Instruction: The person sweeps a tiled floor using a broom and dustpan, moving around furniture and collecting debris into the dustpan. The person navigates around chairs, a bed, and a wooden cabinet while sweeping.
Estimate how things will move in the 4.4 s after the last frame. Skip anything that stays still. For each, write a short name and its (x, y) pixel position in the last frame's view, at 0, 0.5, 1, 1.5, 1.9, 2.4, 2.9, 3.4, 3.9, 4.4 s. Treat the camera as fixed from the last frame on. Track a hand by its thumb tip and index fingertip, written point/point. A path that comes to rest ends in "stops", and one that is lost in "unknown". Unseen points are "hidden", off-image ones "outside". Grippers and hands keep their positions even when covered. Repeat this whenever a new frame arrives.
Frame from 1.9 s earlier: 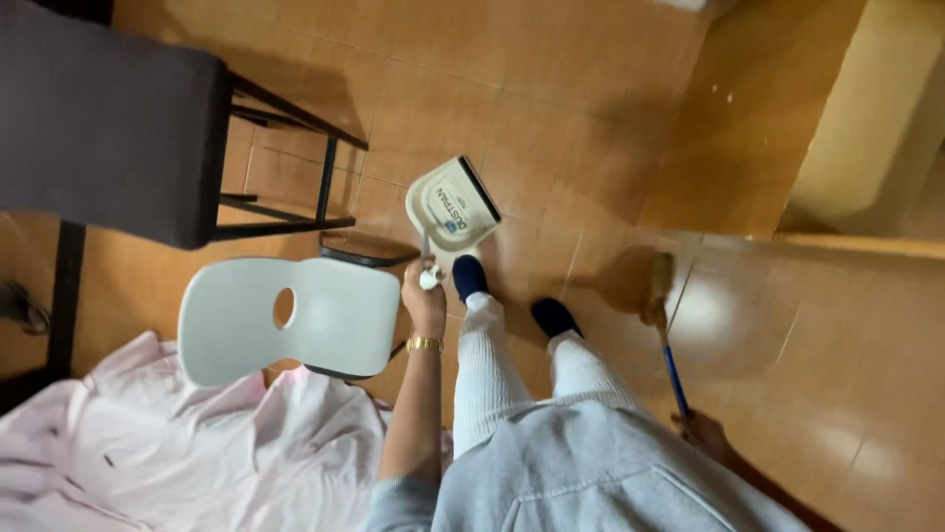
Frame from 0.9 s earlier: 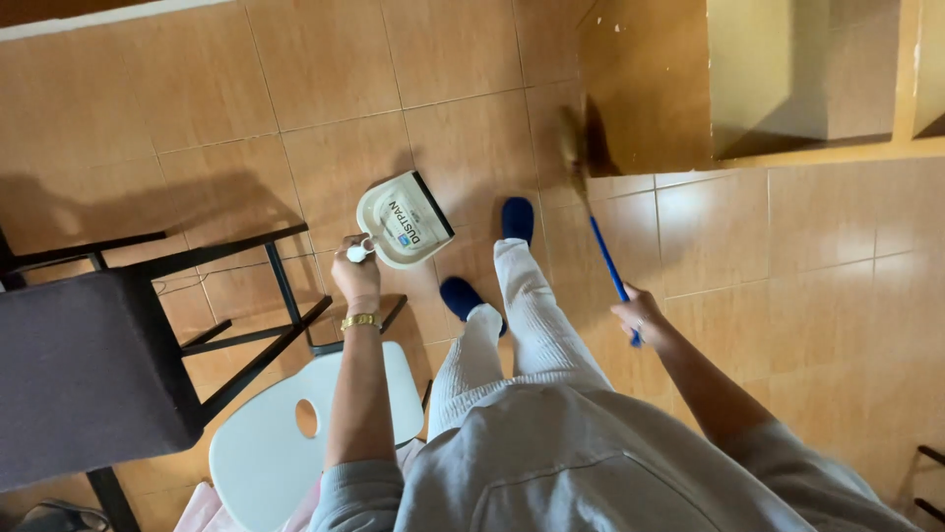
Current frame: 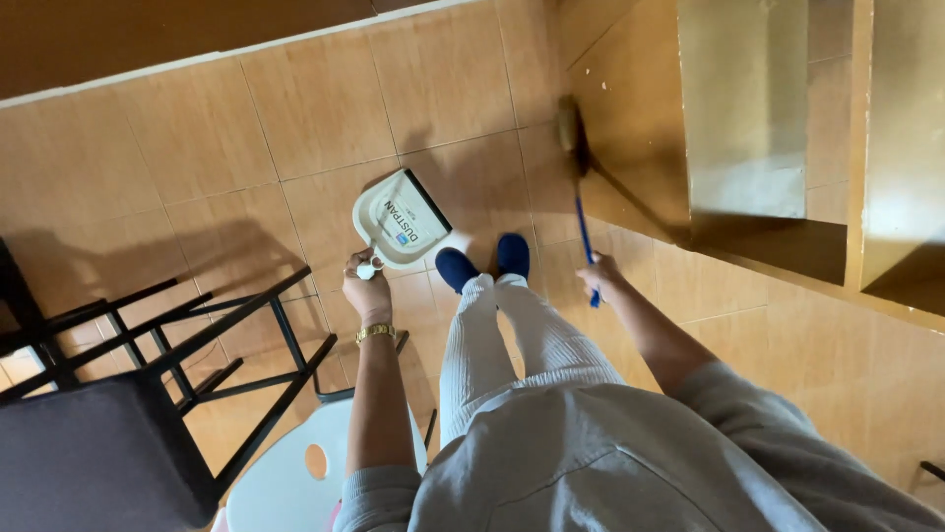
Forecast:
white long-handled dustpan: (400, 222) (384, 210) (374, 183) (370, 171) (366, 181) (382, 249) (414, 288) (415, 303) (414, 301) (386, 280)
straw broom with blue handle: (579, 204) (539, 153) (518, 102) (490, 41) (456, 137) (483, 66) (450, 208) (520, 109) (498, 227) (479, 109)
left hand: (377, 258)/(373, 253) (364, 250)/(359, 245) (354, 239)/(353, 240) (375, 237)/(374, 226) (383, 242)/(383, 230) (397, 312)/(390, 312) (420, 347)/(415, 350) (414, 357)/(415, 359) (413, 346)/(414, 348) (375, 336)/(373, 337)
right hand: (577, 271)/(591, 253) (576, 241)/(588, 222) (590, 173)/(593, 154) (518, 101)/(518, 104) (513, 168)/(512, 167) (584, 96)/(567, 69) (512, 201)/(504, 192) (611, 146)/(597, 112) (558, 250)/(542, 229) (584, 144)/(568, 115)

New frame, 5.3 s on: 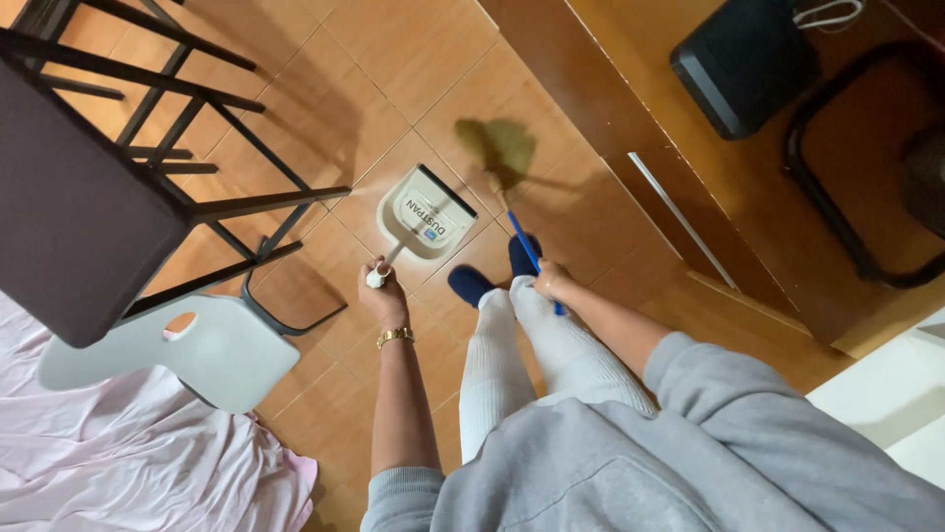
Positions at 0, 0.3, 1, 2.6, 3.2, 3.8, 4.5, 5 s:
white long-handled dustpan: (424, 217) (410, 222) (412, 185) (479, 340) (466, 381) (468, 388) (468, 403) (492, 402)
straw broom with blue handle: (509, 211) (494, 217) (478, 141) (554, 176) (447, 201) (455, 241) (342, 237) (485, 329)
left hand: (384, 262)/(383, 264) (378, 252)/(375, 255) (396, 252)/(394, 254) (508, 385)/(509, 389) (513, 421)/(514, 429) (507, 413)/(507, 419) (508, 407)/(506, 414) (522, 404)/(518, 413)
right hand: (536, 282)/(538, 261) (589, 275)/(581, 245) (569, 155)/(558, 134) (624, 193)/(620, 191) (535, 154)/(510, 132) (521, 212)/(517, 204) (409, 199)/(388, 198) (485, 243)/(476, 248)

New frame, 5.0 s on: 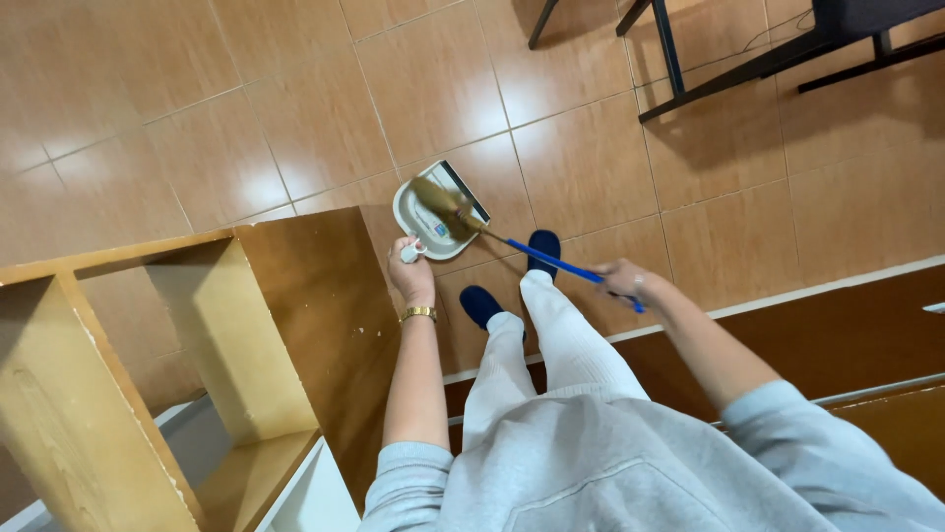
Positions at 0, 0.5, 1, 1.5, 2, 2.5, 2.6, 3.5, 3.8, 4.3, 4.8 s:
white long-handled dustpan: (436, 219) (417, 279) (403, 298) (390, 301) (393, 304) (386, 355) (386, 365) (382, 385) (393, 395) (414, 385) (462, 324)
straw broom with blue handle: (508, 241) (623, 199) (495, 291) (604, 136) (423, 244) (464, 229) (461, 196) (466, 247) (506, 224) (448, 354) (653, 272)
left hand: (421, 248)/(417, 244) (389, 317)/(383, 318) (386, 329)/(377, 327) (382, 357)/(370, 357) (390, 364)/(377, 366) (391, 429)/(386, 434) (396, 438)/(389, 443) (397, 448)/(387, 453) (403, 445)/(393, 446) (390, 432)/(376, 431) (414, 389)/(413, 391)
right hand: (603, 290)/(593, 273) (647, 280)/(646, 267) (589, 333)/(586, 312) (620, 199)/(623, 191) (492, 273)/(485, 263) (568, 250)/(553, 227) (543, 233)/(533, 213) (574, 271)/(561, 247) (559, 284)/(554, 264) (522, 370)/(515, 353) (695, 330)/(689, 320)

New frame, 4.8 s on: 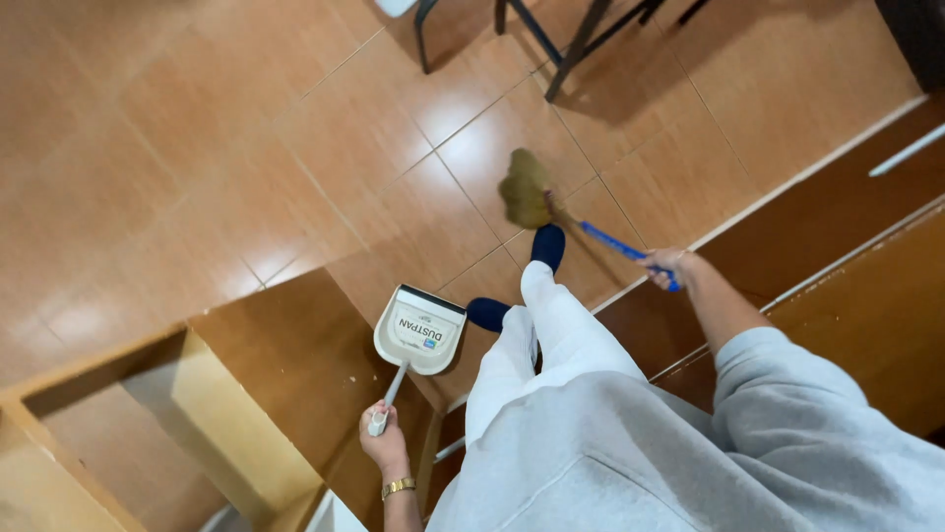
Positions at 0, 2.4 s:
white long-handled dustpan: (418, 334) outside
straw broom with blue handle: (582, 226) (724, 166)
left hand: (390, 409)/(388, 411) outside
right hand: (637, 265)/(631, 258) (691, 200)/(687, 205)

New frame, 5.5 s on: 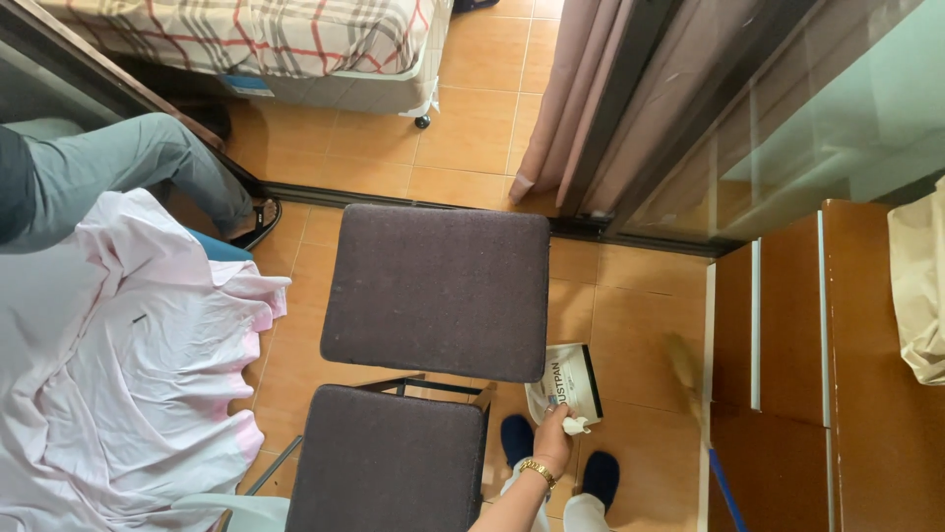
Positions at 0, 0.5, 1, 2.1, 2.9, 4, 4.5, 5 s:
white long-handled dustpan: (563, 386) (562, 386) (564, 385) (621, 378) (615, 390) (613, 406) (589, 486) (586, 529)
straw broom with blue handle: hidden hidden (699, 451) (691, 400) (714, 349) (650, 347) (677, 372) (647, 479)
left hand: (565, 427)/(575, 418) (569, 426)/(577, 415) (563, 427)/(574, 420) (589, 424)/(594, 427) (594, 462)/(591, 465) (604, 478)/(598, 481) outside outside

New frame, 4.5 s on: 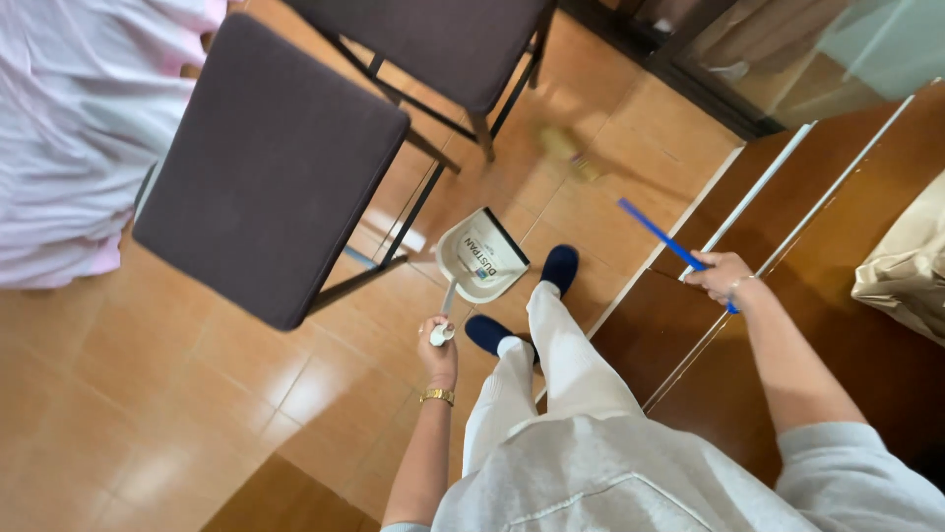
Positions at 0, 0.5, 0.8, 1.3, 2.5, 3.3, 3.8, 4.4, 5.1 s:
white long-handled dustpan: (478, 260) (458, 294) (442, 298) (439, 287) (438, 262) (420, 302) (374, 363) (356, 380) (351, 379)
straw broom with blue handle: (622, 202) (537, 284) (522, 267) (525, 260) (593, 150) (506, 231) (465, 273) (449, 323) (437, 352)
left hand: (451, 323)/(448, 324) (434, 349)/(433, 353) (426, 350)/(423, 354) (426, 337)/(424, 342) (427, 336)/(425, 340) (412, 368)/(408, 373) (374, 428)/(370, 434) (353, 430)/(348, 437) (348, 438)/(342, 443)
right hand: (687, 279)/(692, 252) (582, 344)/(585, 320) (585, 331)/(590, 306) (597, 301)/(595, 280) (634, 224)/(642, 200) (568, 295)/(570, 271) (546, 314)/(539, 289) (529, 349)/(524, 325) (516, 376)/(512, 351)

